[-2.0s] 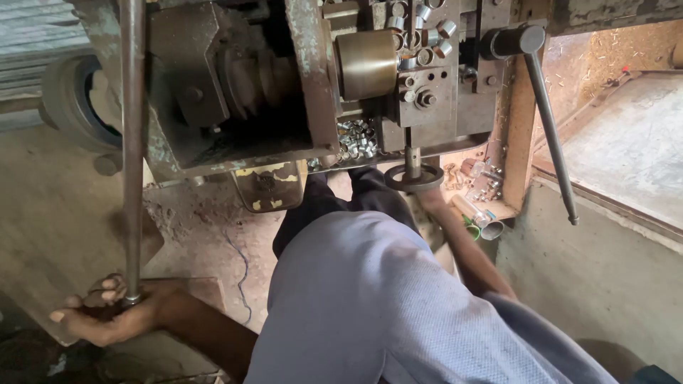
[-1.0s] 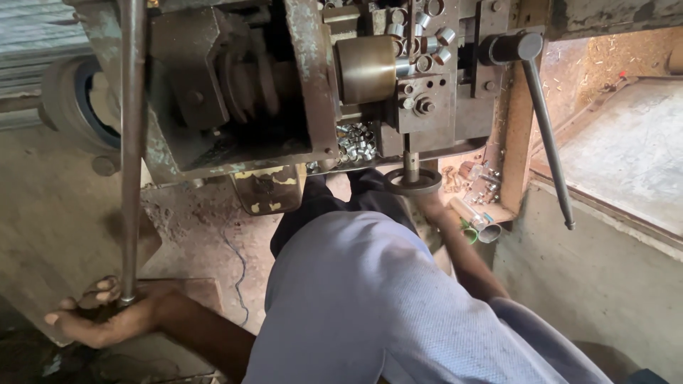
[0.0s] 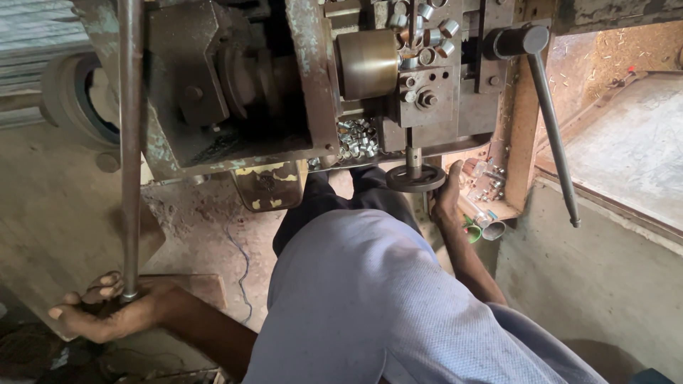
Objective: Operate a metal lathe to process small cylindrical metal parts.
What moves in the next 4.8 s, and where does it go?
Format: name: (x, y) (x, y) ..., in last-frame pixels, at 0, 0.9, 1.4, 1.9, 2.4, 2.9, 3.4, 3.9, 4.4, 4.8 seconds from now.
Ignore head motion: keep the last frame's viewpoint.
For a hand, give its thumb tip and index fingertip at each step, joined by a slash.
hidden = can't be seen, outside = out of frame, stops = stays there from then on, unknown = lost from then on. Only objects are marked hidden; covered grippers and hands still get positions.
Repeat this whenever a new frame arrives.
long steel lathe lever: (130, 146) (147, 149) (137, 151) (136, 150) (132, 146) (133, 146) (141, 149) (132, 149) stops
left hand: (100, 282)/(65, 311) (128, 287)/(93, 314) (104, 286)/(70, 315) (99, 283)/(64, 308) (103, 281)/(64, 310) (100, 281)/(65, 309) (121, 289)/(85, 314) (99, 285)/(63, 312) (102, 302)/(54, 311) (96, 283)/(57, 311)
right hand: (459, 164)/(425, 174) (406, 185)/(399, 182) (431, 184)/(425, 174) (463, 170)/(427, 171) (461, 164)/(424, 172) (393, 189)/(391, 183) (407, 186)/(400, 180) (427, 183)/(424, 171) (460, 168)/(425, 171) (461, 164)/(424, 174)

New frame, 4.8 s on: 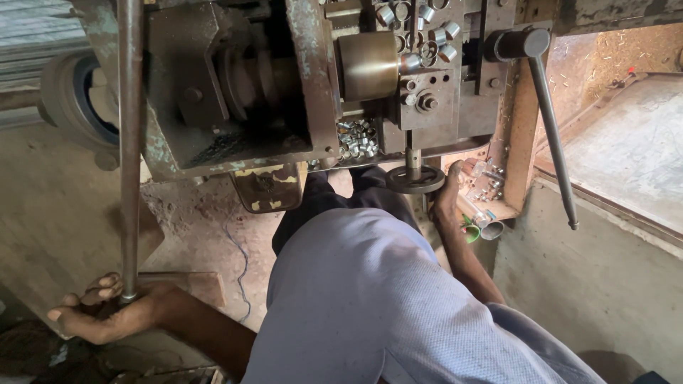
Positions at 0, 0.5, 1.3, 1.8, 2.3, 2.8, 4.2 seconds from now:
left hand: (96, 283)/(56, 310) (99, 284)/(60, 311) (97, 287)/(62, 312) (92, 288)/(57, 310) (95, 291)/(59, 313) (100, 284)/(67, 311) (111, 309)/(68, 311)
right hand: (461, 165)/(424, 174) (400, 183)/(399, 183) (384, 199)/(386, 198) (424, 186)/(413, 203) (462, 167)/(429, 173) (400, 189)/(396, 199) (398, 194)/(395, 197)

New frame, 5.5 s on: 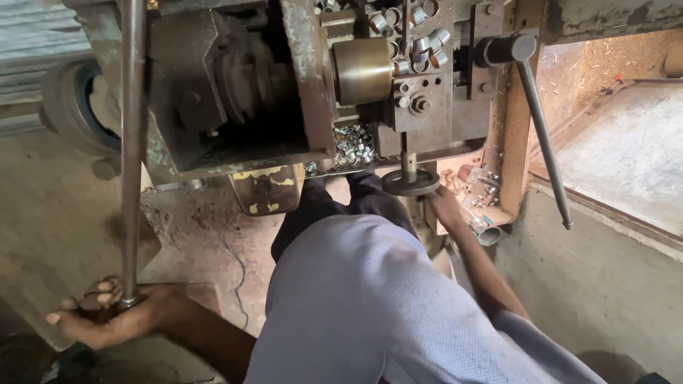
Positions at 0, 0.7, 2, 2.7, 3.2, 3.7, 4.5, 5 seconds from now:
right hand: (426, 190)/(420, 190) (392, 207)/(387, 201) (456, 170)/(420, 179) (372, 198)/(380, 190) (393, 203)/(390, 194) (444, 183)/(419, 184) (454, 170)/(417, 177) (425, 191)/(418, 195)

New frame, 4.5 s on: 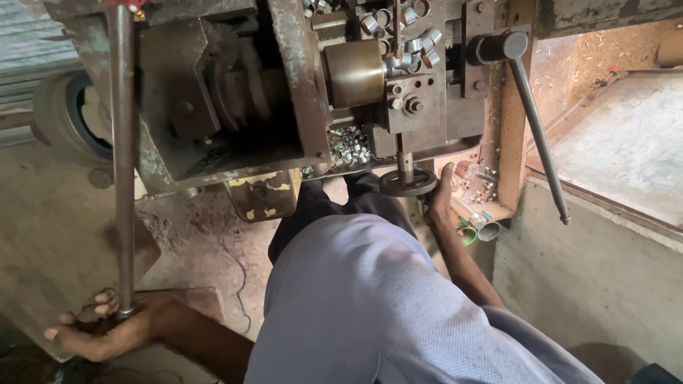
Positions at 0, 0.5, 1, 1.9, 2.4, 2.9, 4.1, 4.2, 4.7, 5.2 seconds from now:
left hand: (92, 301)/(57, 329) (95, 301)/(59, 325) (111, 301)/(76, 329) (95, 295)/(56, 325) (99, 296)/(61, 325) (93, 302)/(57, 327) (93, 298)/(54, 329) (94, 298)/(55, 332) (96, 298)/(59, 326) (99, 296)/(61, 327)
right hand: (451, 167)/(415, 176) (423, 189)/(417, 193) (394, 189)/(388, 184) (454, 173)/(424, 175) (454, 167)/(422, 169) (398, 187)/(395, 185) (407, 191)/(398, 195) (444, 181)/(418, 190) (455, 169)/(421, 172) (389, 194)/(391, 204)

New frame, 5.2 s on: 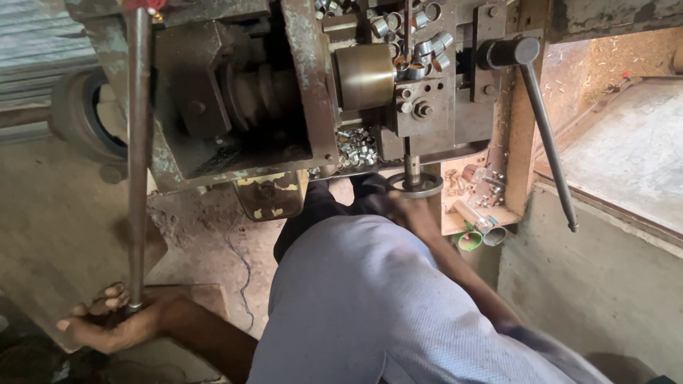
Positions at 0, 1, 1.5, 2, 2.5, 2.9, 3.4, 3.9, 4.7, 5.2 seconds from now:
right hand: (393, 194)/(395, 204) (394, 201)/(390, 199) (436, 181)/(416, 184) (458, 167)/(428, 171) (416, 185)/(403, 192) (431, 204)/(420, 207) (391, 193)/(390, 189) (394, 197)/(391, 197) (460, 167)/(425, 170) (397, 192)/(390, 190)

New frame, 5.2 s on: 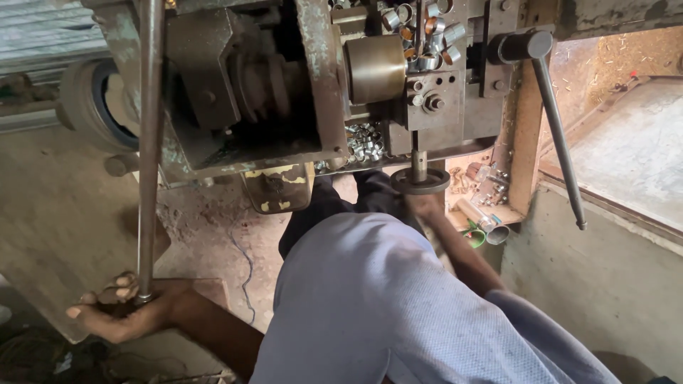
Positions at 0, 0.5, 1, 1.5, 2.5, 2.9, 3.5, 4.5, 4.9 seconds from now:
left hand: (117, 286)/(79, 312) (139, 285)/(99, 316) (114, 290)/(77, 318) (112, 295)/(77, 320) (107, 290)/(72, 312) (113, 297)/(80, 312) (104, 291)/(72, 316) (113, 286)/(77, 313) (117, 286)/(81, 315)
right hand: (405, 190)/(398, 188) (414, 188)/(403, 179) (434, 200)/(427, 201) (468, 176)/(437, 179) (404, 185)/(402, 189) (394, 200)/(399, 190) (430, 202)/(421, 204) (467, 170)/(433, 172) (390, 194)/(395, 189)

